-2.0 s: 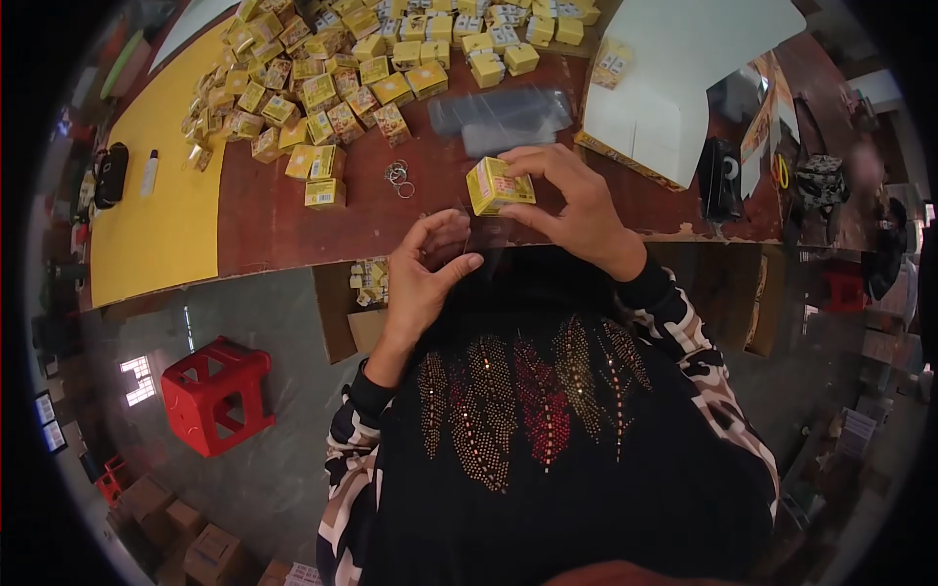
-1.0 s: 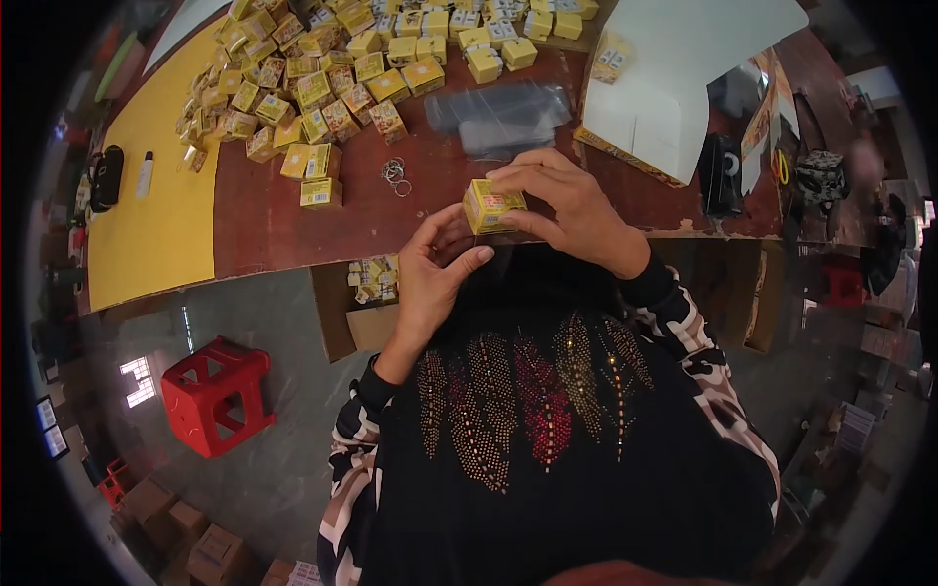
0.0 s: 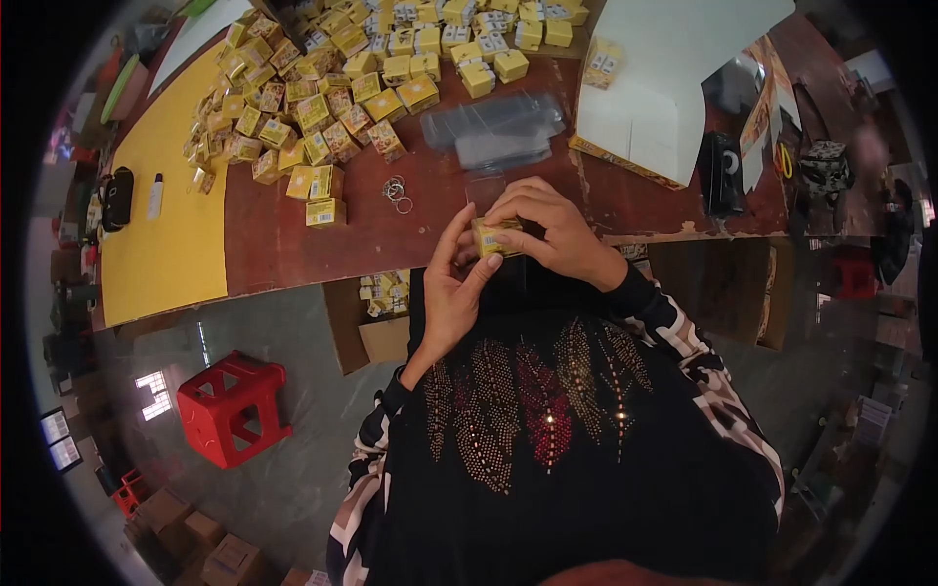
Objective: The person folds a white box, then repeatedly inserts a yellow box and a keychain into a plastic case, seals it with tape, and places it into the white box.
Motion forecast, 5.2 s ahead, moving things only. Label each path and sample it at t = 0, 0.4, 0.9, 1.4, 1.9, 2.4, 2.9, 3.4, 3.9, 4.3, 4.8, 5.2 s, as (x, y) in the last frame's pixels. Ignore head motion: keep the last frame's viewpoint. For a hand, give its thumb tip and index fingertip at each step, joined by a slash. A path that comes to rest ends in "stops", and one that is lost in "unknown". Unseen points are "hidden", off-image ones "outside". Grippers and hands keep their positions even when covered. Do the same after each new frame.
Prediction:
small yellow printed box: (498, 237) (501, 238) (500, 246) (503, 248) (465, 225) (470, 281) (444, 251) (450, 251) (464, 245) (493, 254) (499, 273) (514, 321)
clear plastic case: (498, 252) (506, 259) (502, 266) (504, 271) (481, 243) (473, 259) (438, 226) (441, 229) (459, 223) (495, 237) (491, 241) (513, 299)
yellow keychain with white keys: (510, 64) (510, 64) (510, 64) (510, 64) (510, 64) (507, 64) (573, 37) (544, 180) (541, 201) (517, 182) (491, 238) (512, 290)
left hand: (498, 255)/(472, 206) (494, 252)/(485, 216) (498, 257)/(477, 217) (499, 262)/(483, 213) (467, 242)/(443, 218) (469, 300)/(474, 246) (441, 258)/(432, 210) (447, 259)/(431, 217) (462, 253)/(437, 209) (491, 269)/(473, 213) (496, 276)/(460, 208) (500, 297)/(494, 262)
right hand: (502, 240)/(494, 221) (515, 242)/(509, 215) (504, 238)/(509, 229) (505, 225)/(507, 228) (496, 260)/(489, 204) (499, 60)/(516, 40) (584, 65)/(598, 6) (553, 191)/(551, 153) (555, 216)/(541, 171) (533, 195)/(540, 148) (517, 237)/(515, 177) (525, 292)/(518, 271)

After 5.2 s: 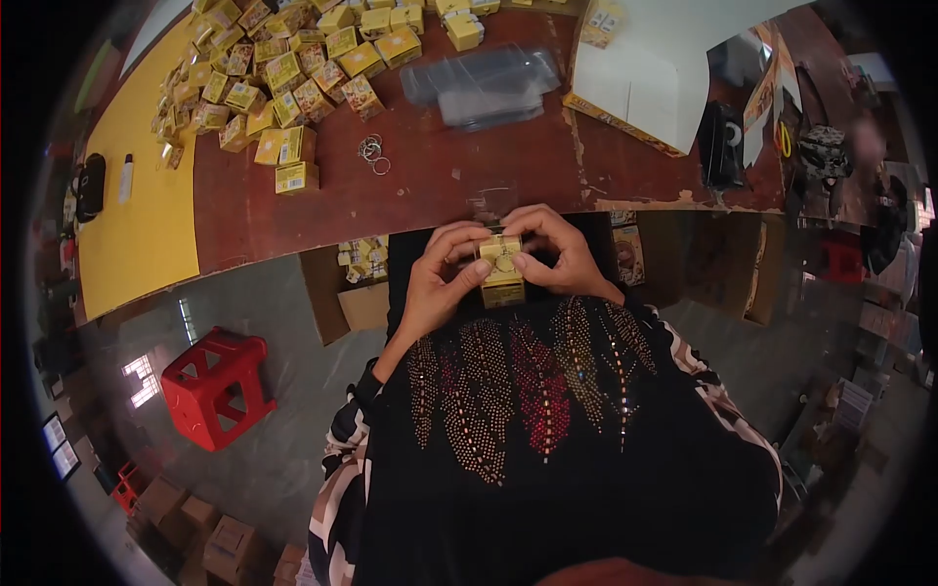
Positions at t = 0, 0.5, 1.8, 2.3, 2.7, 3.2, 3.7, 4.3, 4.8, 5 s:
small yellow printed box: (503, 292) (504, 292) (510, 280) (521, 265) (525, 267) (542, 256) (551, 213) (544, 220) (539, 226) (551, 231)
clear plastic case: (501, 268) (502, 272) (507, 257) (519, 241) (523, 243) (540, 230) (546, 188) (525, 182) (535, 198) (538, 212)
yellow keychain with white keys: (500, 258) (501, 262) (505, 248) (516, 229) (521, 230) (536, 217) (545, 181) (526, 180) (531, 186) (526, 199)
left hand: (487, 266)/(481, 227) (490, 264)/(484, 239) (496, 271)/(500, 241) (506, 252)/(506, 221) (508, 251)/(508, 220) (522, 236)/(524, 202) (532, 211)/(545, 189) (519, 212)/(531, 199) (522, 207)/(509, 161) (529, 219)/(514, 148)
right hand: (514, 260)/(507, 237) (516, 261)/(508, 239) (584, 221)/(585, 200) (738, 166)/(732, 172) (754, 173)/(746, 170) (737, 188)/(731, 188) (636, 193)/(636, 152) (551, 197)/(554, 163) (538, 226)/(534, 159) (550, 239)/(541, 174)

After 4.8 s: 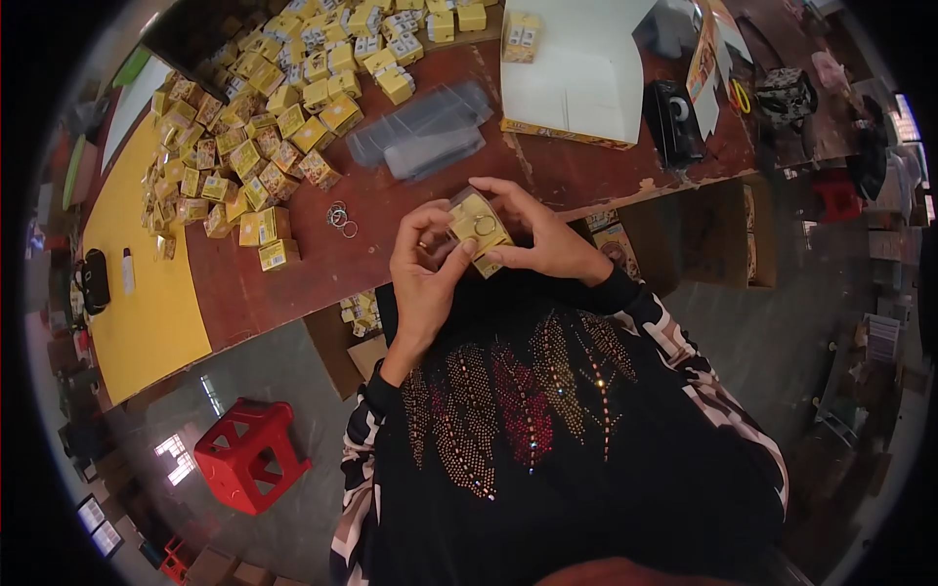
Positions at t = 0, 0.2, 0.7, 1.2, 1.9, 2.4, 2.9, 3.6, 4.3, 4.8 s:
small yellow printed box: (491, 256) (507, 256) (500, 256) (502, 260) (499, 234) (498, 226) (499, 234) (548, 288) (569, 45) (544, 45)
clear plastic case: (481, 231) (489, 243) (486, 243) (488, 247) (479, 222) (477, 214) (481, 220) (530, 276) (573, 38) (550, 39)
yellow keychain with white keys: (475, 221) (477, 232) (480, 231) (482, 233) (464, 212) (460, 207) (465, 211) (520, 269) (573, 24) (549, 22)
left hand: (471, 242)/(448, 204) (481, 251)/(453, 189) (472, 247)/(460, 220) (474, 251)/(464, 220) (453, 216)/(446, 193) (455, 213)/(441, 190) (456, 213)/(453, 192) (506, 298)/(542, 235) (427, 198)/(421, 177) (418, 137)/(404, 100)
right hand: (489, 256)/(473, 195) (507, 265)/(487, 206) (710, 136)/(709, 138) (707, 141)/(702, 141) (699, 162)/(694, 158) (517, 238)/(515, 168) (516, 251)/(506, 230) (548, 241)/(508, 242) (573, 47)/(588, 29) (575, 55)/(583, 38)

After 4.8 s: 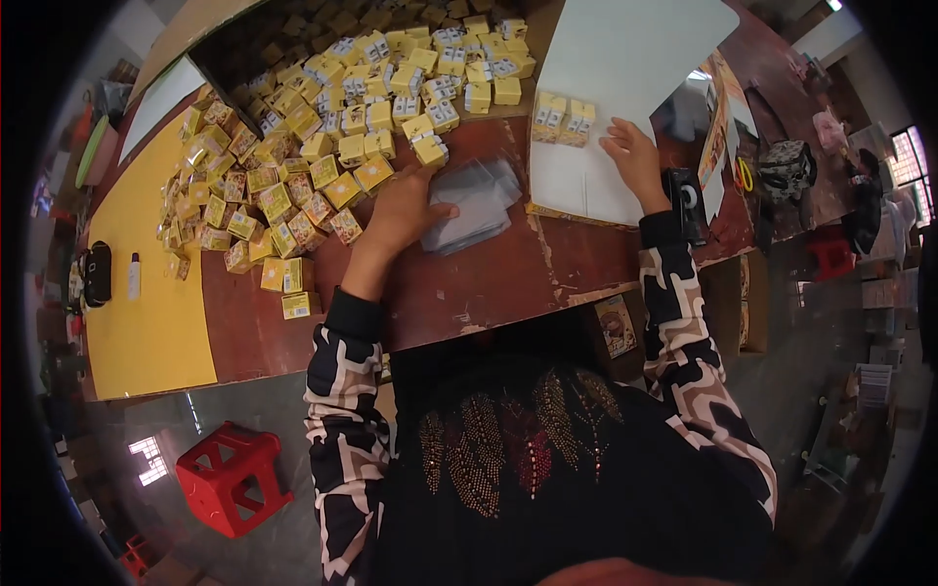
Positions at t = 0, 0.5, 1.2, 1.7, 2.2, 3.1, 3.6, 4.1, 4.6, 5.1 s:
small yellow printed box: (300, 305) (300, 305) (300, 305) (300, 305) (300, 305) (300, 305) (300, 305) (300, 305) (300, 305) (345, 313)
clear plastic case: (472, 188) (468, 184) (480, 178) (492, 160) (495, 227) (463, 334) (453, 338) (464, 357) (322, 360) (295, 372)
left hand: (450, 212)/(439, 172) (433, 185)/(425, 183) (459, 193)/(441, 176) (473, 189)/(465, 172) (466, 285)/(464, 238) (464, 380)/(415, 344) (388, 385)/(383, 328) (434, 380)/(426, 337) (301, 395)/(284, 372) (281, 407)/(268, 388)
right hand: (599, 141)/(608, 123) (525, 176)/(518, 170) (494, 242)/(480, 218) (508, 190)/(504, 151) (510, 250)/(502, 249) (431, 417)/(415, 371) (478, 347)/(467, 290) (469, 369)/(448, 304) (326, 304)/(316, 278) (349, 326)/(326, 289)

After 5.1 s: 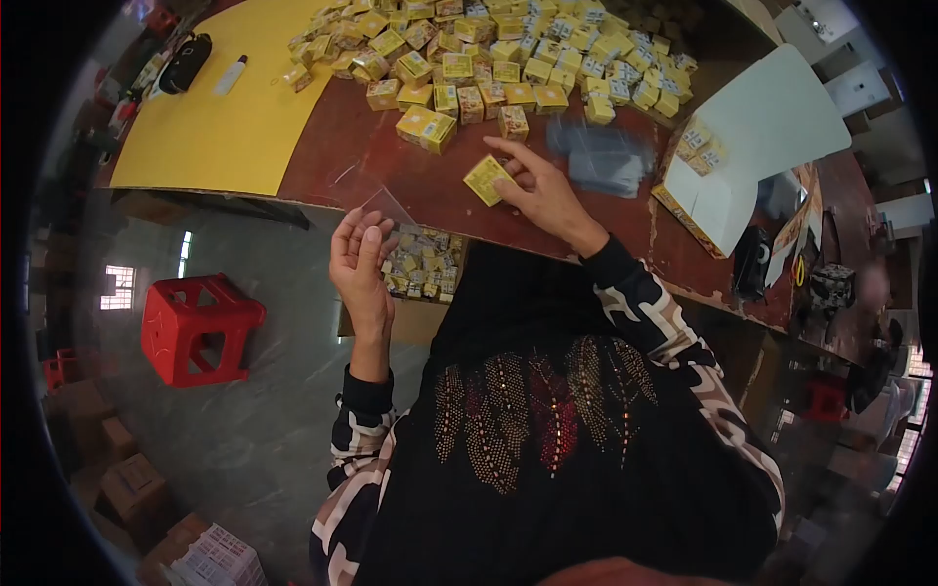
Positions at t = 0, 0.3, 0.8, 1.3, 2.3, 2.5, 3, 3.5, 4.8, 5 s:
small yellow printed box: (490, 180) (570, 222) (592, 209) (566, 227) (572, 261) (569, 264) (571, 267) (573, 266) (585, 223) (560, 218)
clear plastic case: (384, 217) (469, 242) (529, 253) (547, 265) (573, 278) (570, 280) (570, 286) (573, 283) (599, 238) (579, 229)
left hand: (371, 229)/(360, 209) (448, 236)/(436, 210) (524, 256)/(511, 217) (541, 265)/(530, 222) (567, 259)/(554, 213) (569, 263)/(557, 216) (569, 267)/(558, 217) (570, 261)/(571, 230) (576, 217)/(568, 204) (547, 214)/(540, 205)
right hand: (495, 188)/(490, 148) (582, 229)/(596, 227) (595, 225)/(607, 198) (579, 243)/(578, 213) (593, 242)/(596, 227) (577, 253)/(579, 239) (580, 236)/(580, 235) (589, 248)/(586, 247) (611, 279)/(616, 234) (630, 244)/(643, 215)

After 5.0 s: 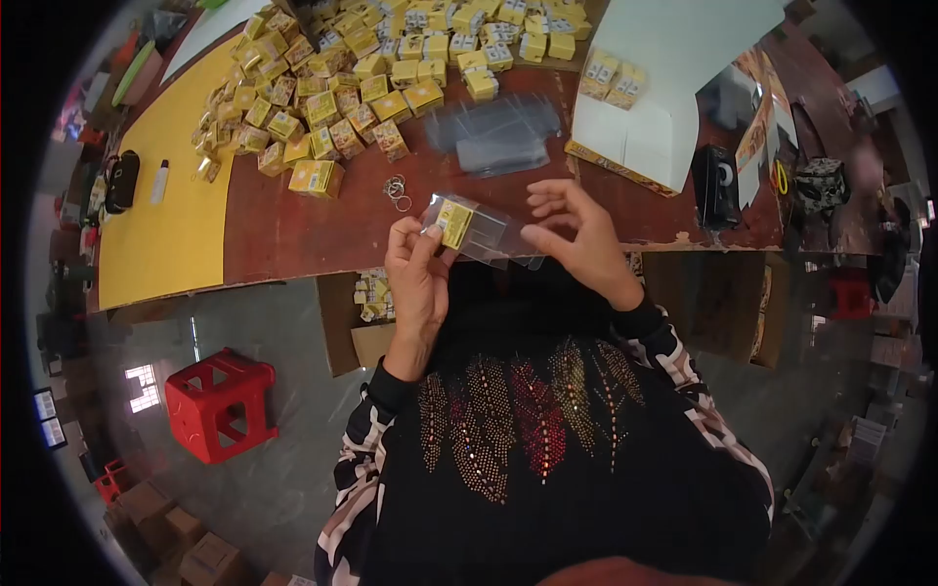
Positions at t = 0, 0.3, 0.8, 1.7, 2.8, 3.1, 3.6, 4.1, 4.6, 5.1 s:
small yellow printed box: (451, 224) (433, 217) (437, 223) (455, 256) (427, 321) (389, 341) (392, 350) (414, 340) (474, 272) (479, 271)
clear plastic case: (471, 230) (456, 222) (461, 226) (453, 241) (403, 303) (357, 321) (356, 325) (381, 317) (469, 253) (478, 253)
yellow keychain with white keys: (481, 84) (481, 84) (481, 84) (478, 85) (426, 245) (411, 242) (431, 256) (449, 260) (480, 198) (466, 211)
left hand: (430, 228)/(420, 222) (413, 230)/(395, 224) (435, 242)/(418, 229) (453, 276)/(432, 233) (391, 354)/(408, 254) (340, 289)/(365, 252) (364, 263)/(385, 266) (374, 280)/(393, 259) (465, 290)/(451, 229) (472, 293)/(452, 233)
right hand: (527, 229)/(536, 190) (539, 249)/(535, 266) (504, 305)/(495, 316) (471, 85)/(499, 63) (510, 259)/(494, 179) (512, 254)/(508, 205) (489, 326)/(445, 227) (456, 313)/(429, 262) (487, 236)/(495, 167) (473, 240)/(467, 193)

